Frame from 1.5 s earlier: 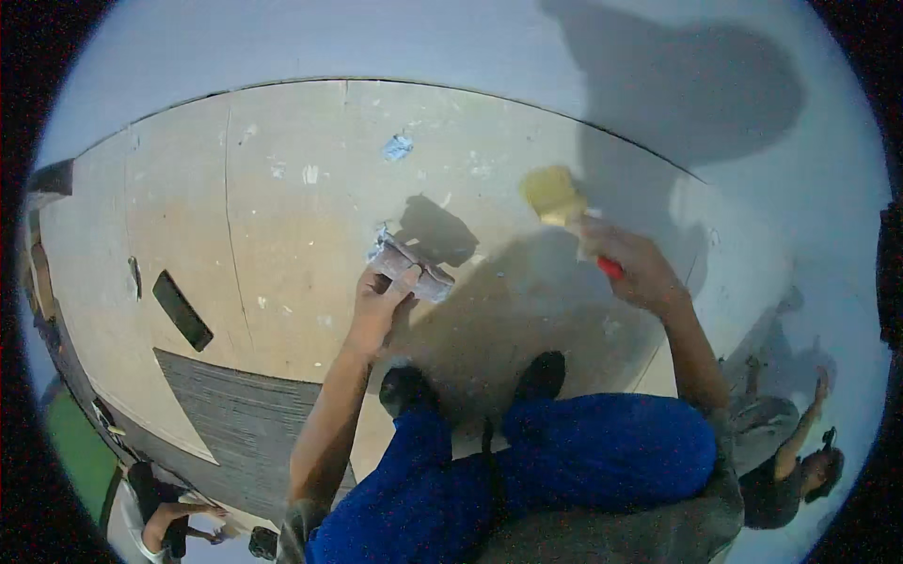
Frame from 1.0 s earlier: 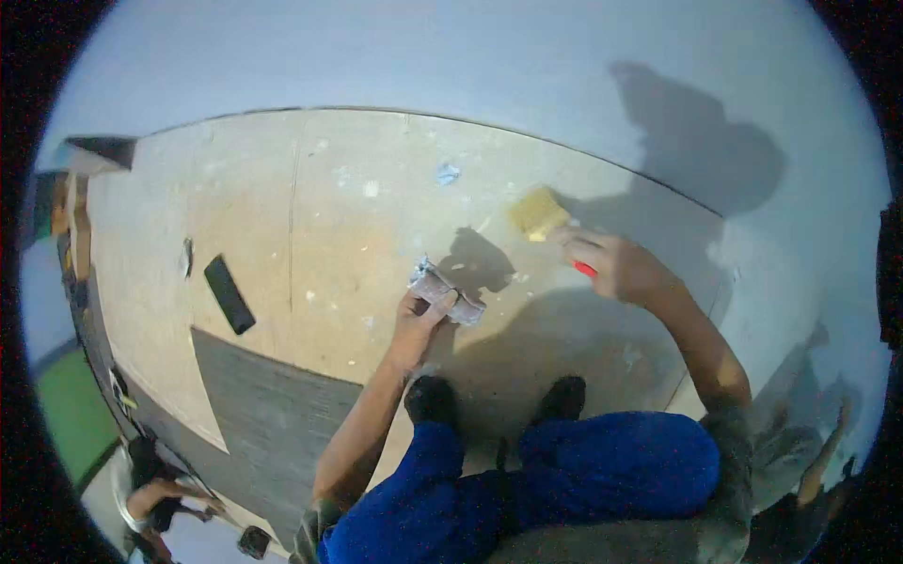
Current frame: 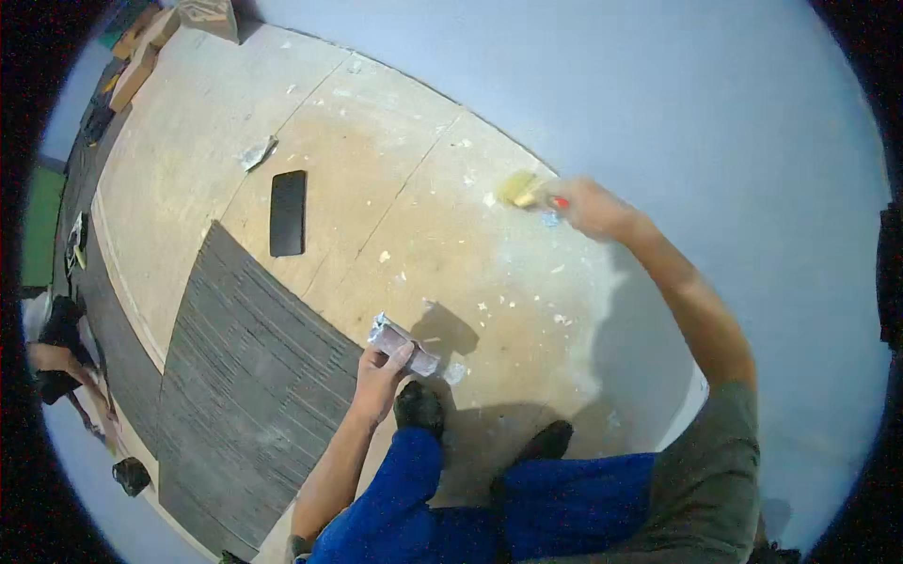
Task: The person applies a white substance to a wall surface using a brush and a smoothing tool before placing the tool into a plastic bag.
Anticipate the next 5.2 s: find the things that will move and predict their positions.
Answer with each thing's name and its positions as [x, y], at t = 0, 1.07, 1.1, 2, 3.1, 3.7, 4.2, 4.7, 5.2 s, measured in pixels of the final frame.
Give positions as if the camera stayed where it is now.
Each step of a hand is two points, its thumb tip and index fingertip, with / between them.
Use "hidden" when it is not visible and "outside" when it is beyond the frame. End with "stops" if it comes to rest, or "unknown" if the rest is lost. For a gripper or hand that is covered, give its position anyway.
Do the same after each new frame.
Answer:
paintbrush with red-tipped handle: [531, 195] [657, 316] [654, 309] [684, 256] [604, 312] [620, 313] [652, 345] [735, 414] [553, 325]
smoothing tool wrapped in sandpaper: [404, 347] [464, 326] [468, 325] [493, 338] [443, 306] [476, 314] [470, 311] stops
left hand: [406, 347]/[406, 339] [467, 325]/[464, 317] [471, 324]/[468, 315] [494, 334]/[491, 322] [442, 306]/[443, 296] [478, 314]/[476, 299] [470, 308]/[470, 298] [466, 307]/[467, 294] [461, 308]/[464, 295]
right hand: [568, 209]/[548, 202] [682, 336]/[660, 328] [678, 327]/[656, 318] [701, 295]/[688, 278] [619, 319]/[617, 319] [636, 316]/[630, 315] [666, 351]/[661, 349] [736, 411]/[736, 410] [594, 334]/[600, 337]

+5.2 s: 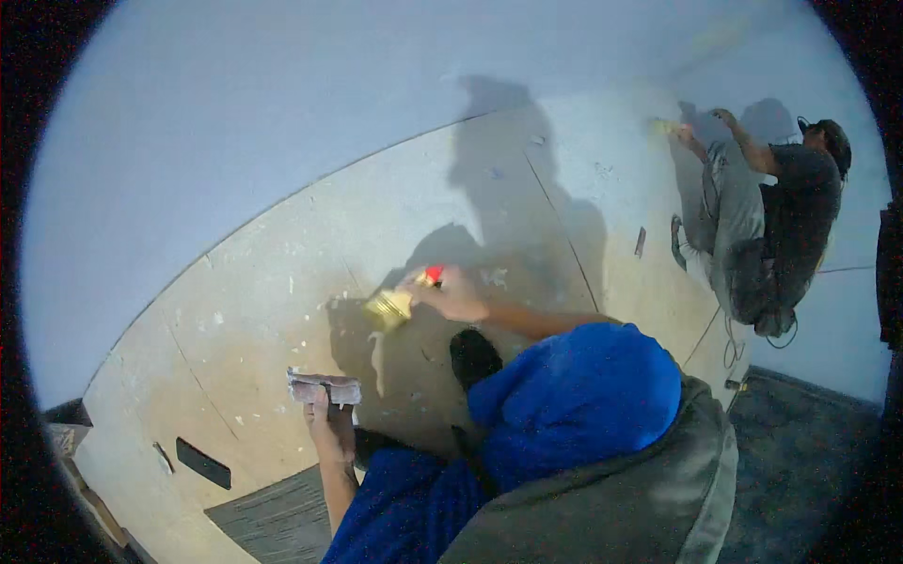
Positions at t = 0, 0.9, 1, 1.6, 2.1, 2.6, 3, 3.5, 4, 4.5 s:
paintbrush with red-tipped handle: [401, 298] [408, 294] [409, 307] [436, 284] [594, 179] [391, 284] [406, 282] [544, 135] [472, 196] [449, 283]
smoothing tool wrapped in sandpaper: [325, 389] [315, 397] [315, 398] [315, 393] [310, 405] [319, 397] [314, 398] [306, 405] [297, 394] [296, 395]
left hand: [317, 393]/[315, 378] [303, 403]/[310, 384] [305, 403]/[311, 386] [309, 399]/[305, 382] [307, 407]/[304, 390] [315, 400]/[310, 387] [310, 403]/[303, 388] [302, 408]/[296, 391] [291, 404]/[285, 381] [289, 406]/[285, 380]
right hand: [432, 265]/[441, 259] [420, 283]/[417, 280] [413, 293]/[409, 291] [445, 271]/[443, 270] [590, 179]/[590, 178] [397, 269]/[393, 263] [417, 271]/[417, 265] [543, 140]/[542, 134] [483, 213]/[482, 203] [487, 271]/[482, 255]

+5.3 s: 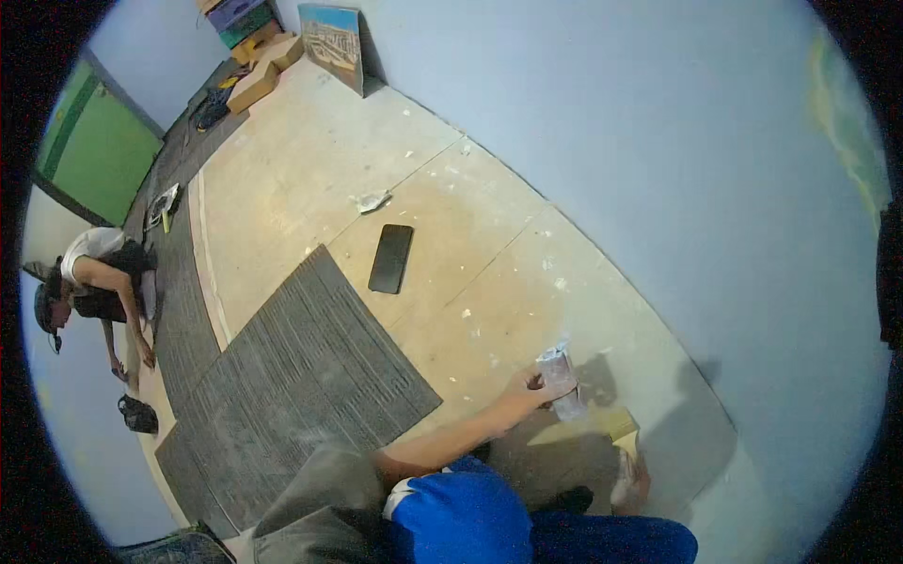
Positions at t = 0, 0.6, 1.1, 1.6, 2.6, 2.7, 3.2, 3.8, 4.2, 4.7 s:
paintbrush with red-tipped handle: [626, 443] [656, 454] [657, 440] [632, 407] [681, 437] [702, 466] [679, 382] [682, 392] [724, 467] [681, 469]
smoothing tool wrapped in sandpaper: [560, 382] [559, 380] [559, 376] [554, 377] [511, 360] [516, 361] [514, 359] [508, 353] [498, 347] [499, 343]
left hand: [565, 384]/[564, 383] [567, 380]/[568, 377] [567, 378]/[567, 378] [555, 379]/[555, 373] [514, 360]/[519, 345] [515, 359]/[520, 346] [516, 356]/[522, 346] [508, 349]/[515, 342] [503, 346]/[506, 335] [499, 340]/[507, 332]
right hand: [633, 442]/[638, 432] [650, 468]/[654, 460] [663, 449]/[662, 440] [639, 426]/[638, 420] [686, 453]/[689, 446] [705, 470]/[707, 466] [684, 398]/[689, 393] [679, 407]/[685, 396] [726, 468]/[728, 467] [681, 483]/[686, 478]

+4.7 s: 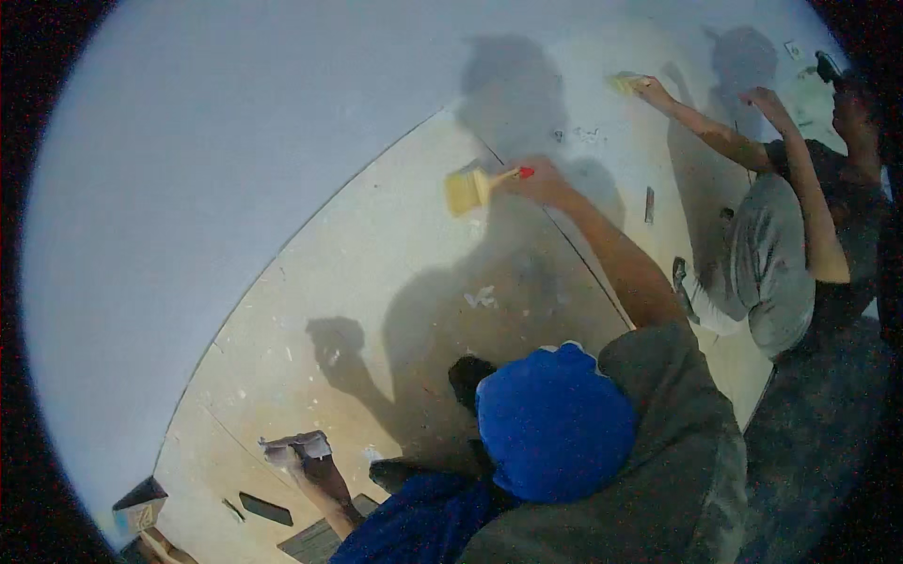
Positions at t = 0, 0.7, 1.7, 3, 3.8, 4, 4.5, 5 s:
paintbrush with red-tipped handle: [485, 185] [510, 262] [558, 230] [567, 210] [542, 212] [550, 190] [514, 181] [517, 196]
smoothing tool wrapped in sandpaper: [296, 448] [291, 440] [346, 407] [342, 402] [341, 404] [342, 405] [333, 406] [331, 411]
left hand: [290, 454]/[288, 435] [283, 455]/[279, 433] [335, 415]/[342, 392] [334, 402]/[340, 385] [331, 407]/[337, 392] [337, 408]/[338, 392] [329, 409]/[324, 393] [326, 416]/[320, 403]
right hand: [505, 186]/[501, 175] [527, 273]/[526, 266] [562, 241]/[564, 233] [593, 210]/[589, 204] [548, 194]/[555, 205] [564, 182]/[568, 191] [517, 164]/[527, 171] [513, 186]/[519, 186]

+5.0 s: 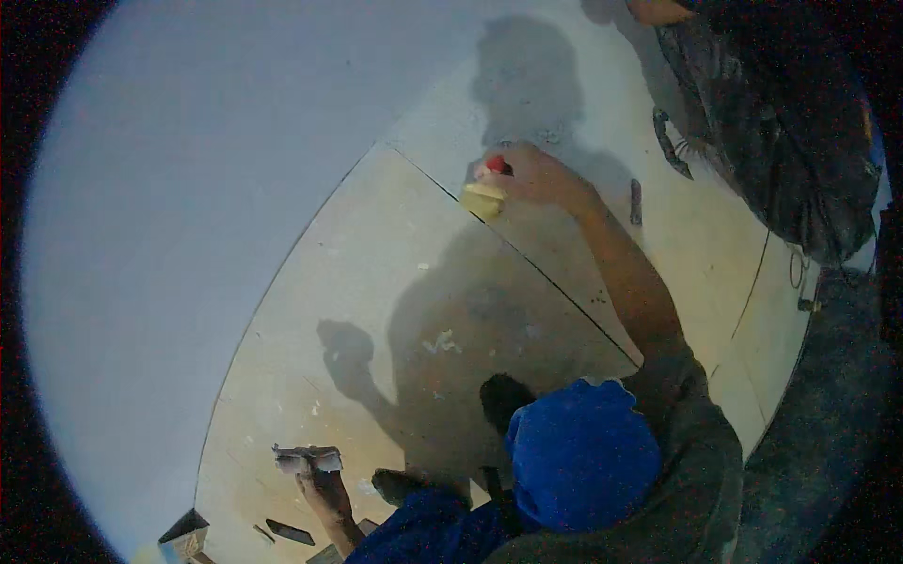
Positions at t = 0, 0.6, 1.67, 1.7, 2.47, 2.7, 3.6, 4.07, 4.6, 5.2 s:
paintbrush with red-tipped handle: [487, 189] [442, 159] [390, 135] [382, 146] [416, 106] [381, 146] [538, 196] [584, 224] [548, 197] [505, 170]
smoothing tool wrapped in sandpaper: [308, 460] [313, 463] [312, 464] [312, 463] [305, 456] [310, 458] [303, 445] [308, 443] [309, 443] [306, 436]
left hand: [302, 467]/[298, 450] [306, 469]/[303, 454] [302, 470]/[303, 452] [303, 469]/[304, 451] [302, 459]/[293, 442] [305, 463]/[297, 447] [297, 451]/[296, 431] [300, 448]/[299, 429] [301, 448]/[301, 426] [295, 441]/[300, 422]
right hand: [478, 177]/[490, 176] [438, 141]/[448, 140] [395, 127]/[408, 125] [387, 134]/[401, 132] [403, 87]/[420, 91] [379, 128]/[393, 124] [542, 183]/[553, 182] [578, 205]/[592, 205] [556, 174]/[572, 180] [510, 155]/[520, 160]

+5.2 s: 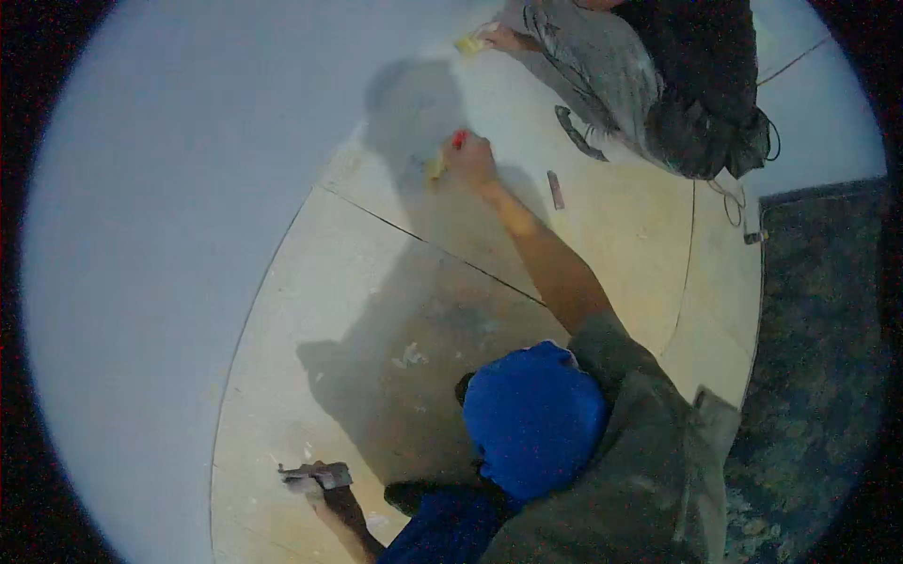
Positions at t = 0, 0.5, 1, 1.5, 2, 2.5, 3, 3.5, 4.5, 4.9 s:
paintbrush with red-tipped handle: [443, 161] [494, 168] [513, 164] [530, 177] [532, 153] [467, 155] [466, 174] [480, 226] [453, 266] [453, 266]
smoothing tool wrapped in sandpaper: [316, 477] [316, 481] [316, 482] [315, 481] [310, 481] [310, 473] [315, 476] [322, 467] [376, 397] [371, 398]
left hand: [306, 483]/[305, 463] [308, 491]/[303, 469] [309, 488]/[304, 466] [308, 486]/[304, 469] [303, 487]/[300, 469] [303, 481]/[304, 466] [306, 483]/[302, 462] [318, 477]/[307, 456] [390, 407]/[380, 396] [379, 402]/[376, 396]
right hand: [445, 145]/[454, 149] [494, 161]/[502, 157] [507, 156]/[518, 152] [519, 170]/[528, 171] [530, 147]/[539, 148] [478, 149]/[485, 147] [466, 163]/[476, 156] [476, 249]/[478, 234] [402, 408]/[384, 379] [396, 412]/[386, 389]

